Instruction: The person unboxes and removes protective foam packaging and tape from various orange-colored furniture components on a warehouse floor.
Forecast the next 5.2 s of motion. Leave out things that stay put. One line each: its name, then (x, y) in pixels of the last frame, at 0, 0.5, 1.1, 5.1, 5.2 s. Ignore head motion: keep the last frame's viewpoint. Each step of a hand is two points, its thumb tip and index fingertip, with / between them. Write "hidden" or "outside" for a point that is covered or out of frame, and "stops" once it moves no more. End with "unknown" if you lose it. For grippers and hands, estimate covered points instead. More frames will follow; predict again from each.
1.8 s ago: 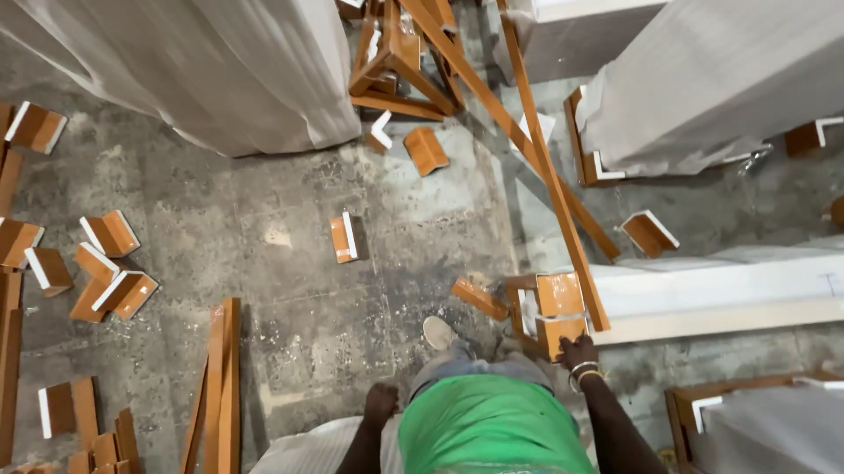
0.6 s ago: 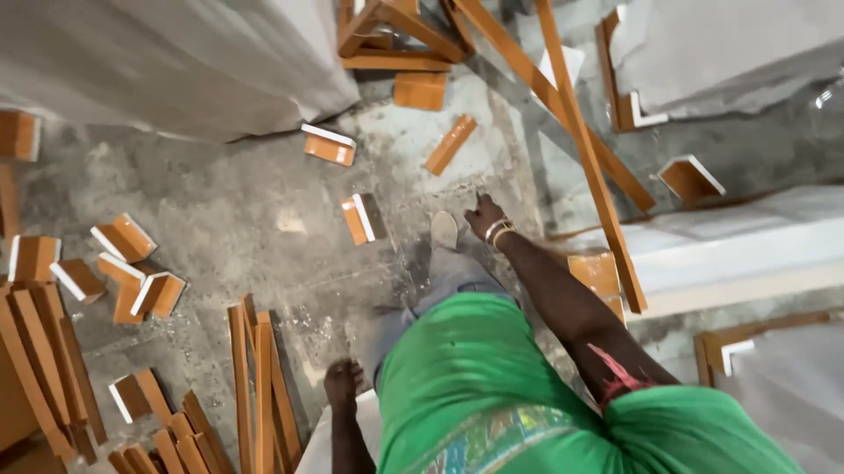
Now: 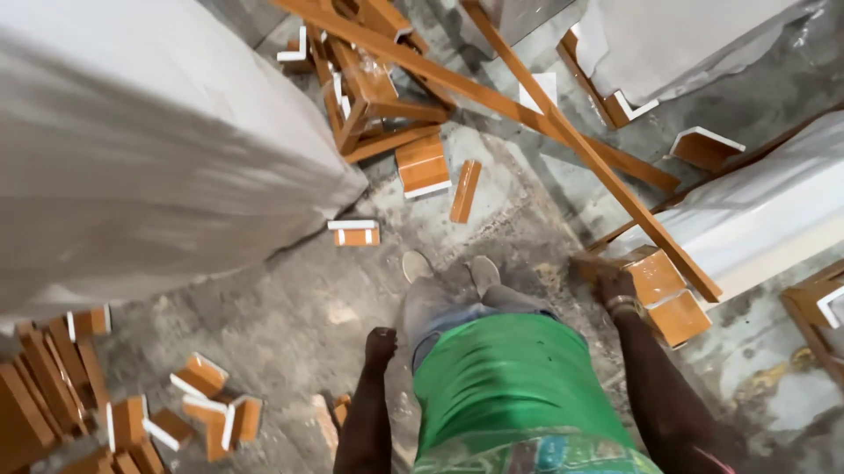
long orange edge strip: (580, 145) (580, 145) (525, 79) outside outside
left hand: (393, 326)/(393, 330) (382, 237)/(380, 246) (448, 206)/(446, 213) (518, 34)/(518, 41) (517, 36)/(516, 43)
right hand: (595, 273)/(608, 279) (581, 289)/(592, 297) (588, 178)/(614, 165) unknown

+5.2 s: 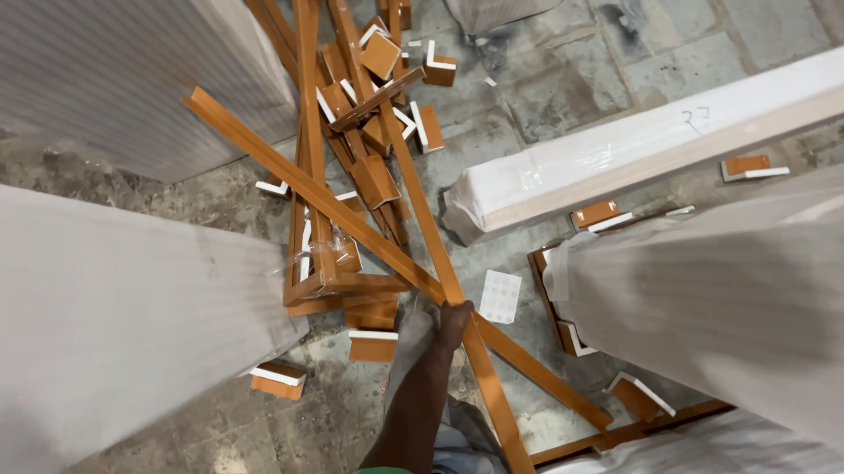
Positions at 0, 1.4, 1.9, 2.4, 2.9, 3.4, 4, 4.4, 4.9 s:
long orange edge strip: (425, 224) (439, 102) outside (419, 174) (446, 264) (495, 266) (416, 260) (403, 160) (403, 160)
left hand: (473, 302)/(472, 304) (429, 17)/(401, 4) outside (439, 281)/(440, 298) (503, 317)/(498, 318) (483, 330)/(473, 327) (480, 399)/(491, 393) (437, 380)/(433, 386) (424, 342)/(415, 341)

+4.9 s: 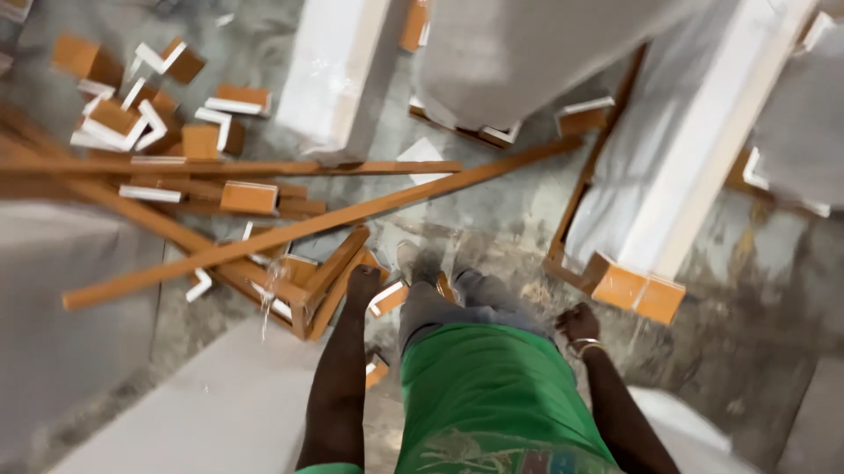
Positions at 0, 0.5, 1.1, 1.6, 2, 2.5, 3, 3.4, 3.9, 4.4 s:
left hand: (380, 269)/(375, 274) (446, 219)/(438, 222) (467, 286)/(454, 295) (473, 167)/(462, 175) (489, 141)/(481, 150) (505, 154)/(494, 162) (637, 23)/(621, 33) outside outside outside
right hand: (572, 309)/(573, 309) (602, 266)/(598, 271) (649, 205)/(641, 202) (607, 285)/(610, 295) (595, 273)/(600, 285) (646, 228)/(647, 240) (773, 117)/(773, 132) (704, 125)/(705, 139) outside outside

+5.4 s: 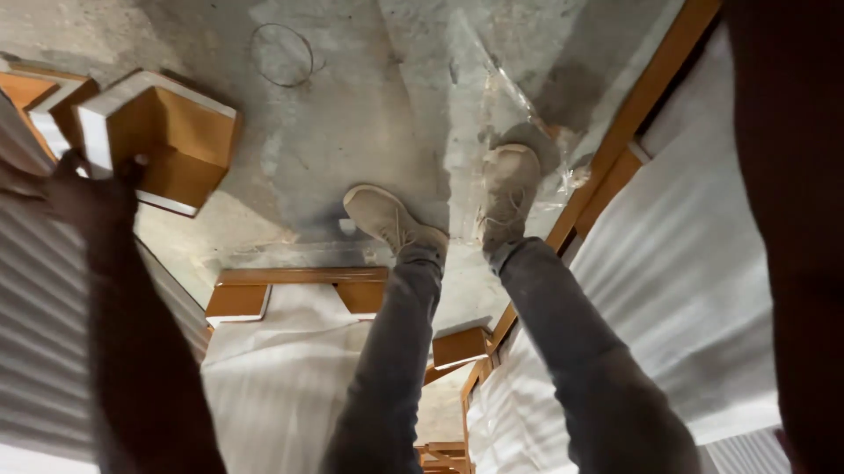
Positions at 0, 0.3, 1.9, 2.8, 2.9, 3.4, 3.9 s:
bunch of orange foam-lined corner protectors: (156, 142) (153, 140) hidden outside outside outside outside
bunch of orange foam-lined corner protectors: (555, 30) (551, 27) outside outside outside outside outside
left hand: (151, 163)/(102, 158) (151, 144)/(76, 109) unknown
right hand: (571, 77)/(588, 41) (559, 107)/(582, 75) outside outside outside outside outside

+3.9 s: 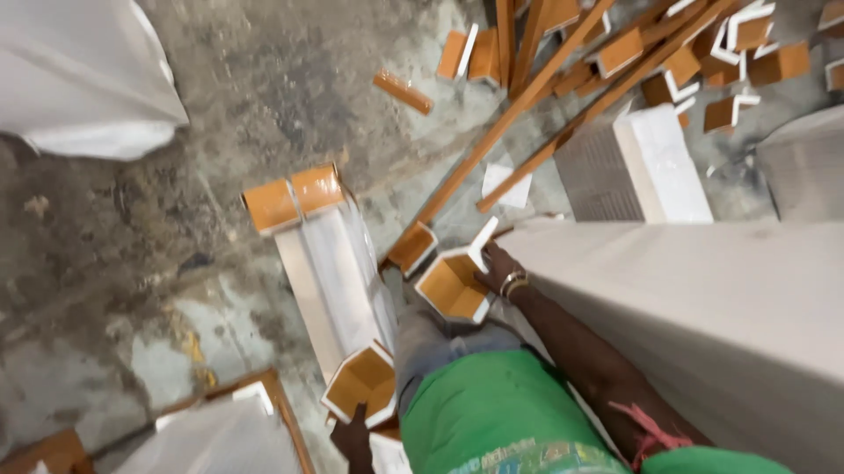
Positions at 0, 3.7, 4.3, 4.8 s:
long orange edge strip: (527, 95) (560, 86) (563, 61) (633, 67)
bunch of orange foam-lined corner protectors: (363, 386) hidden hidden outside
bunch of orange foam-lined corner protectors: (456, 282) (479, 116) stops
right hand: (475, 277)/(484, 249) (511, 126)/(531, 140) (539, 118)/(559, 137) (570, 142)/(588, 158)

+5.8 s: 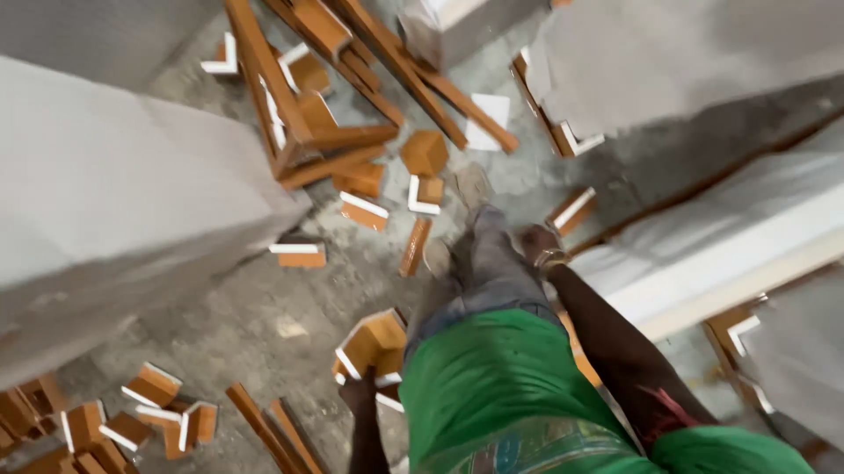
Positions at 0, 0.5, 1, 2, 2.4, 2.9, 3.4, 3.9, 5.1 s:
bunch of orange foam-lined corner protectors: (373, 350) (319, 175) (338, 61) (338, 61) (338, 61) (338, 61) hidden hidden hidden
left hand: (374, 357)/(355, 360) (296, 194)/(256, 175) (449, 286)/(436, 274) (468, 203)/(463, 204) (429, 201)/(427, 207) (525, 164)/(519, 168) (663, 160)/(676, 160) (740, 124)/(726, 115) outside
right hand: (521, 235)/(523, 232) (586, 334)/(583, 335) (607, 358)/(601, 360) (614, 316)/(608, 321) (625, 301)/(620, 305) (679, 290)/(672, 295) (715, 315)/(707, 318) (701, 301)/(691, 302) outside

